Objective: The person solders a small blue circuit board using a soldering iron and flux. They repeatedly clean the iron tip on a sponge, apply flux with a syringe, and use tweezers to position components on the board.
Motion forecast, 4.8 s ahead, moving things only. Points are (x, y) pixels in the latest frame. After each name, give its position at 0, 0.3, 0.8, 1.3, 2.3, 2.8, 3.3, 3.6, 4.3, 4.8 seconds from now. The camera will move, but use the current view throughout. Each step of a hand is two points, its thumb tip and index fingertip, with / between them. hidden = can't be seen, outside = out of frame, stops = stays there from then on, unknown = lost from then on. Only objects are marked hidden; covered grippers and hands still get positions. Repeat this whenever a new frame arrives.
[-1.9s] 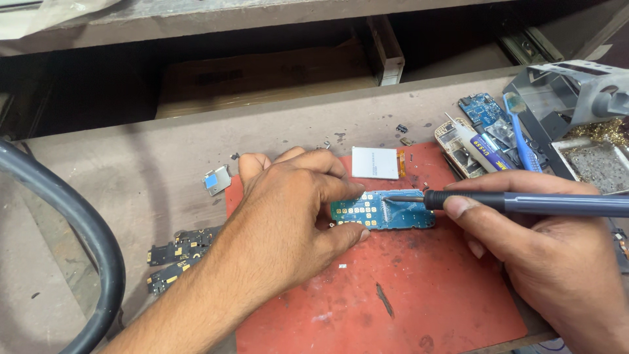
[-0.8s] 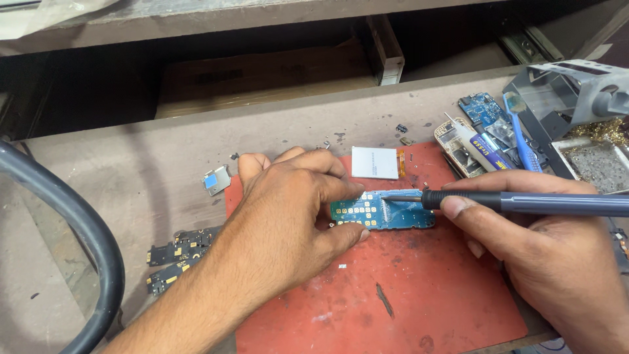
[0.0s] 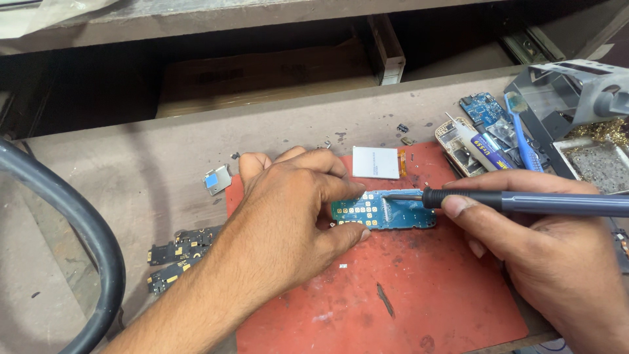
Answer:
blue-handled soldering iron: (511, 202) (515, 201) (519, 202) (527, 203) (582, 178) (624, 171) outside outside outside outside
left hand: (366, 238)/(363, 195) (363, 239)/(360, 198) (361, 238)/(358, 197) (363, 236)/(360, 194) (360, 237)/(357, 198) (366, 237)/(363, 189) (534, 102)/(533, 89) (596, 72)/(579, 70) (587, 77)/(578, 68) (591, 77)/(581, 67)
right hand: (454, 204)/(452, 195) (458, 200)/(454, 194) (462, 203)/(452, 194) (469, 198)/(455, 188) (566, 161)/(554, 194) outside/(601, 178) outside outside outside outside

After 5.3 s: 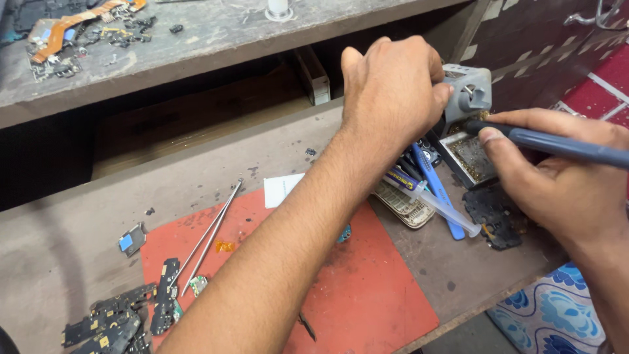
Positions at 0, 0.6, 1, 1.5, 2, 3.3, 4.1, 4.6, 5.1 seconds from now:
blue-handled soldering iron: (524, 139) (532, 138) (529, 147) (585, 148) (588, 185) (444, 210) (439, 215) (428, 221) (374, 243)
blue keypad circuit board: (344, 234) (344, 234) (344, 234) (344, 234) (344, 234) (344, 234) (344, 234) (344, 234) (327, 242)
small white display with orange ribbon cable: (280, 189) (280, 189) (280, 189) (280, 189) hidden (286, 199) (281, 251) stops
left hand: (447, 91)/(437, 81) (451, 95)/(439, 88) (452, 93)/(440, 86) (450, 94)/(438, 86) (407, 70)/(408, 69) (282, 216)/(288, 185) (276, 274)/(290, 244) (282, 277)/(294, 247) (282, 276)/(291, 250)
right hand: (493, 133)/(494, 118) (500, 127)/(504, 112) (495, 131)/(493, 117) (593, 141)/(566, 157) (610, 175)/(572, 188) (406, 208)/(392, 189) (404, 216)/(389, 190) (387, 216)/(373, 184) (336, 266)/(331, 212)

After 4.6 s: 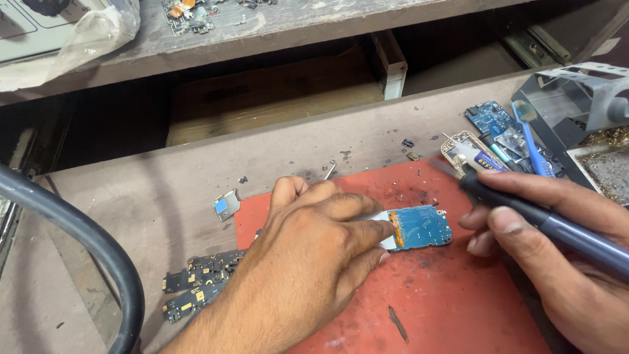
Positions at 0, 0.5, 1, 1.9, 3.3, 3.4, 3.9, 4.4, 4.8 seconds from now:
blue-handled soldering iron: (555, 228) (481, 242) (481, 246) (543, 208) (519, 209) (516, 210) (509, 219) (510, 220) (490, 234)
right hand: (500, 215)/(483, 179) (429, 260)/(431, 203) (431, 256)/(432, 207) (503, 199)/(480, 174) (467, 208)/(453, 174) (466, 212)/(451, 179) (459, 219)/(449, 185) (460, 219)/(450, 183) (444, 228)/(437, 194)

